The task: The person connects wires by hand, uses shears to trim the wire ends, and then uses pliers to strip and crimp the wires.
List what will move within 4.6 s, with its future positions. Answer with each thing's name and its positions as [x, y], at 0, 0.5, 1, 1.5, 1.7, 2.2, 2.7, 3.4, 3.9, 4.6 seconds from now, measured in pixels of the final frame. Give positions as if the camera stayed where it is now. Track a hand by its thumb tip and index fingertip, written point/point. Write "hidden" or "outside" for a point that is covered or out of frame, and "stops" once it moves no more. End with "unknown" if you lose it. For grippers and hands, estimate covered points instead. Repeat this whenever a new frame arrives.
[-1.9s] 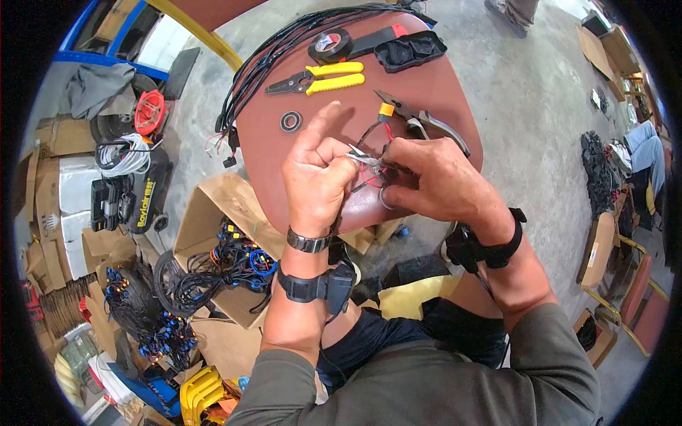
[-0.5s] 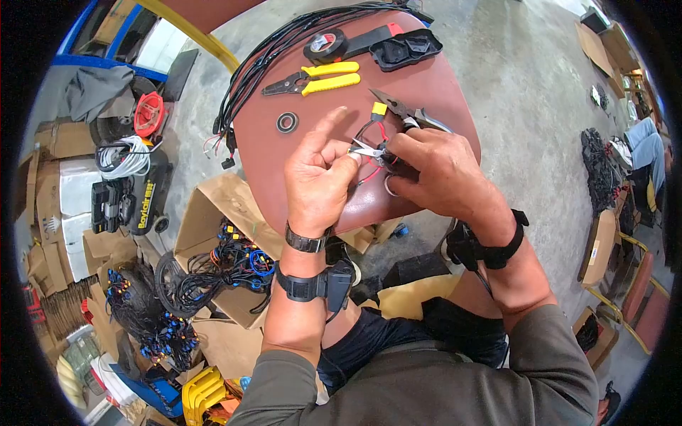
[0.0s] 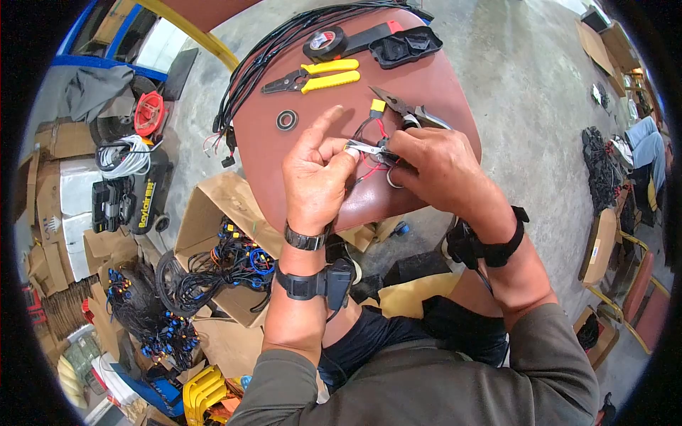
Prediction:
small silver scissors: [378, 151] [377, 153] [379, 154] [394, 130] [412, 112] [394, 124] [406, 102] [382, 118] [380, 122] [375, 135]
wire harness with yellow connector and fuse holder: [362, 159] [362, 159] [366, 158] [361, 146] [354, 142] [364, 144] [391, 162] [375, 152] [376, 153] [355, 151]
left hand: [354, 151]/[339, 108] [355, 150]/[338, 109] [357, 153]/[332, 105] [349, 143]/[344, 121] [338, 139]/[335, 124] [360, 147]/[356, 134] [384, 173]/[384, 166] [374, 156]/[371, 156] [370, 153]/[368, 143] [341, 143]/[335, 133]
right hand: [398, 172]/[403, 154] [398, 176]/[401, 156] [401, 173]/[408, 160] [398, 151]/[404, 130] [405, 138]/[411, 117] [391, 149]/[385, 112] [400, 126]/[398, 101] [382, 144]/[383, 117] [388, 147]/[383, 124] [395, 167]/[389, 134]

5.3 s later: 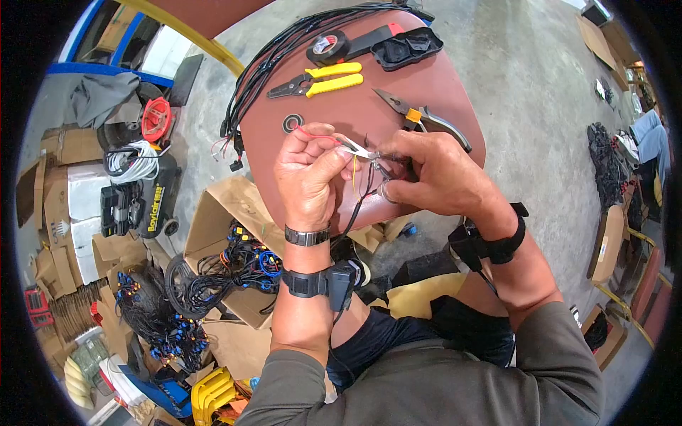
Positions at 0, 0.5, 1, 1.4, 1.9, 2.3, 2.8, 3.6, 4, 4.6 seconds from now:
small silver scissors: [373, 157] [375, 165] [371, 163] [372, 159] [372, 160] [373, 163] [376, 168] [378, 170] [378, 170] [385, 169]
wire harness with yellow connector and fuse holder: [355, 159] [355, 159] [349, 156] [350, 153] [354, 155] [356, 162] [359, 166] [359, 166] [363, 170] [370, 174]
left hand: [346, 147]/[331, 130] [346, 148]/[329, 122] [340, 147]/[323, 123] [339, 145]/[322, 119] [346, 149]/[329, 118] [350, 155]/[335, 120] [352, 162]/[337, 119] [353, 161]/[337, 115] [360, 167]/[343, 117] [366, 168]/[349, 114]
right hand: [396, 186]/[390, 158] [396, 195]/[384, 181] [386, 192]/[380, 181] [392, 188]/[387, 166] [391, 187]/[403, 172] [394, 192]/[404, 178] [395, 198]/[407, 181] [397, 201]/[405, 187] [397, 204]/[406, 183] [402, 204]/[412, 180]

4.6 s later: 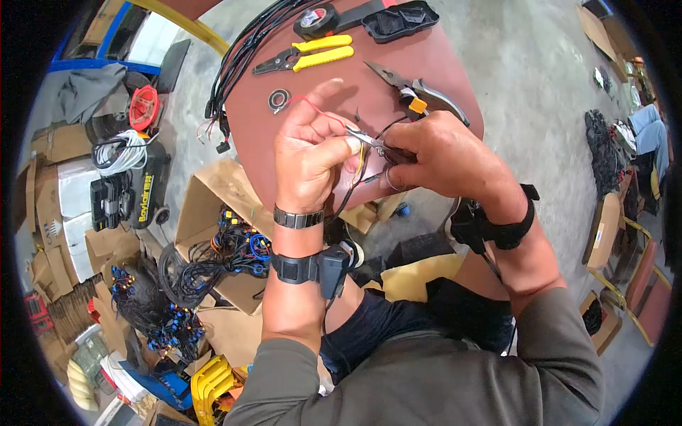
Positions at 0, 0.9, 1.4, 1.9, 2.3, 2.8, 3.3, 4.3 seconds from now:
small silver scissors: [377, 144] [381, 140] [382, 143] [381, 140] [381, 133] [377, 123] [378, 136] [383, 138]
wire harness with yellow connector and fuse holder: [361, 148] [366, 142] [368, 146] [366, 143] [363, 132] [360, 120] stops
left hand: [357, 142]/[338, 85] [357, 135]/[343, 112] [362, 138]/[346, 124] [357, 132]/[340, 121] [354, 122]/[335, 110] [351, 113]/[352, 101] [351, 123]/[355, 118] [350, 128]/[353, 121]
right hand: [396, 180]/[407, 155] [400, 172]/[410, 159] [400, 176]/[415, 155] [402, 166]/[406, 152] [396, 154]/[406, 142] [386, 153]/[394, 141] [386, 164]/[403, 158] [385, 165]/[392, 160]

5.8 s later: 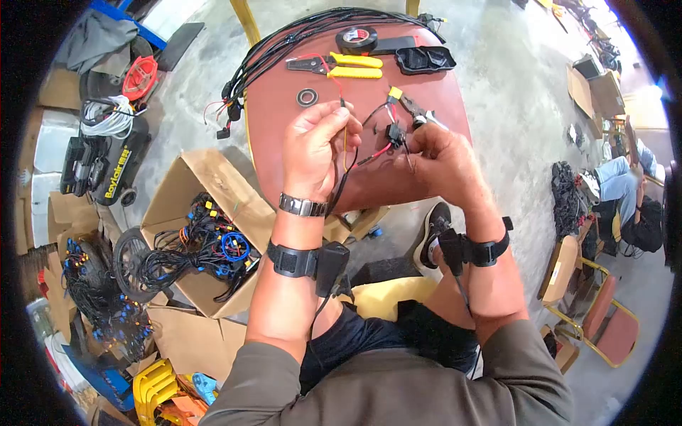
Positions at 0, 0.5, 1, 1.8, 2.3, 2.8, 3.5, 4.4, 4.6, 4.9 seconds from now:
small silver scissors: [407, 152] [390, 141] [381, 144] [375, 160] stops
wire harness with yellow connector and fuse holder: [350, 126] [340, 106] [339, 115] [348, 119] [348, 117] [352, 118] [385, 145] stops
left hand: [340, 109]/[348, 109] [331, 95]/[340, 87] [332, 102]/[333, 87] [340, 109]/[340, 94] [343, 108]/[344, 90] [346, 108]/[342, 93] [379, 150]/[376, 138] [381, 151]/[382, 141] stops
right hand: [407, 161]/[416, 153] [396, 165]/[404, 148] [397, 172]/[401, 155] [502, 153]/[476, 180] [640, 190]/[602, 257] [528, 117]/[504, 136] [400, 142]/[396, 144] [400, 135]/[395, 139] [401, 138]/[398, 145] [403, 132]/[400, 139]

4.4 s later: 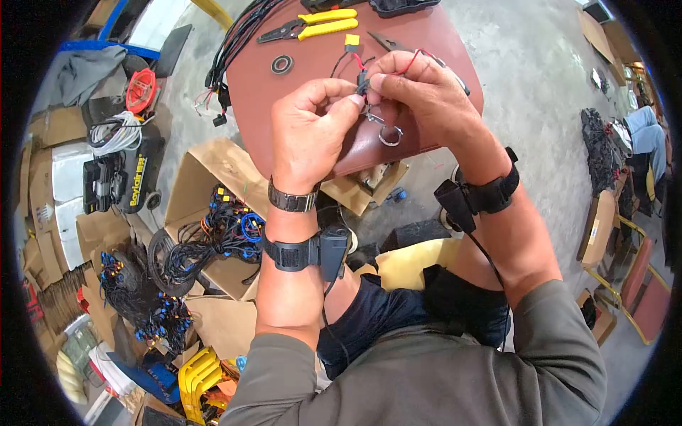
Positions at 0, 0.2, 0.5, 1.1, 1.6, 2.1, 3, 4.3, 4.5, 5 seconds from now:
wire harness with yellow connector and fuse holder: [362, 96] [362, 93] [364, 93] [364, 74] [364, 61] [357, 66] [330, 74] [312, 78] stops
needle-nose pliers with grey and black handles: [392, 47] [392, 47] [392, 47] [392, 47] [392, 47] [392, 47] [392, 47] [414, 54] [414, 55] [421, 41]
left hand: [357, 102]/[357, 91] [354, 99]/[356, 91] [355, 97]/[356, 91] [355, 78]/[357, 66] [350, 63]/[353, 62] [348, 70]/[349, 66] [316, 65]/[325, 65] [291, 58]/[294, 56] [289, 58]/[295, 59] [294, 58]/[300, 54]
right hand: [375, 79]/[370, 85] [376, 83]/[373, 91] [377, 75]/[375, 84] [378, 62]/[375, 65] [383, 47]/[379, 58] [370, 63]/[369, 65] [374, 102]/[375, 90] [427, 67]/[429, 48] [432, 82]/[431, 51] [437, 56]/[433, 40]

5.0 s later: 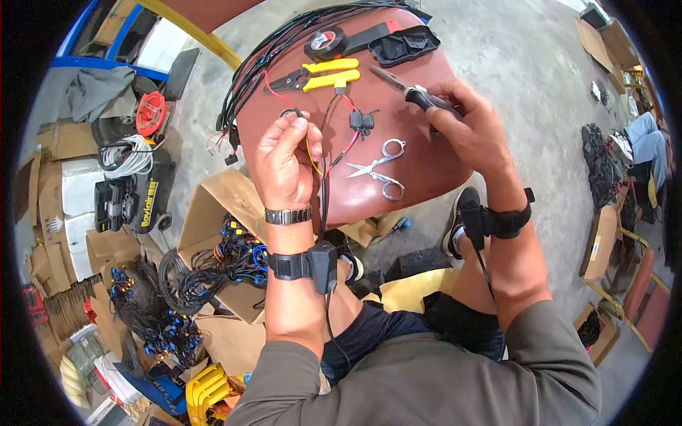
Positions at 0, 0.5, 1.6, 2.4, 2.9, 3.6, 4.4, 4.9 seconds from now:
small silver scissors: [371, 168] [369, 169] [387, 151] [374, 139] [365, 128] [358, 127] stops
wire harness with yellow connector and fuse holder: [319, 141] [314, 137] [310, 132] [325, 134] [334, 128] [335, 119] [340, 127] [342, 129]
left hand: [300, 121]/[305, 116] [300, 123]/[305, 108] [301, 125]/[304, 114] [324, 124]/[315, 106] [328, 119]/[323, 102] [332, 110]/[323, 90] [335, 120]/[327, 91] [341, 123]/[324, 85]
right hand: [432, 114]/[429, 97] [393, 178]/[385, 157] [407, 158]/[399, 148] [389, 162]/[385, 145] [376, 154]/[380, 130] [369, 149]/[370, 124] [361, 157]/[370, 134] [366, 161]/[374, 135]

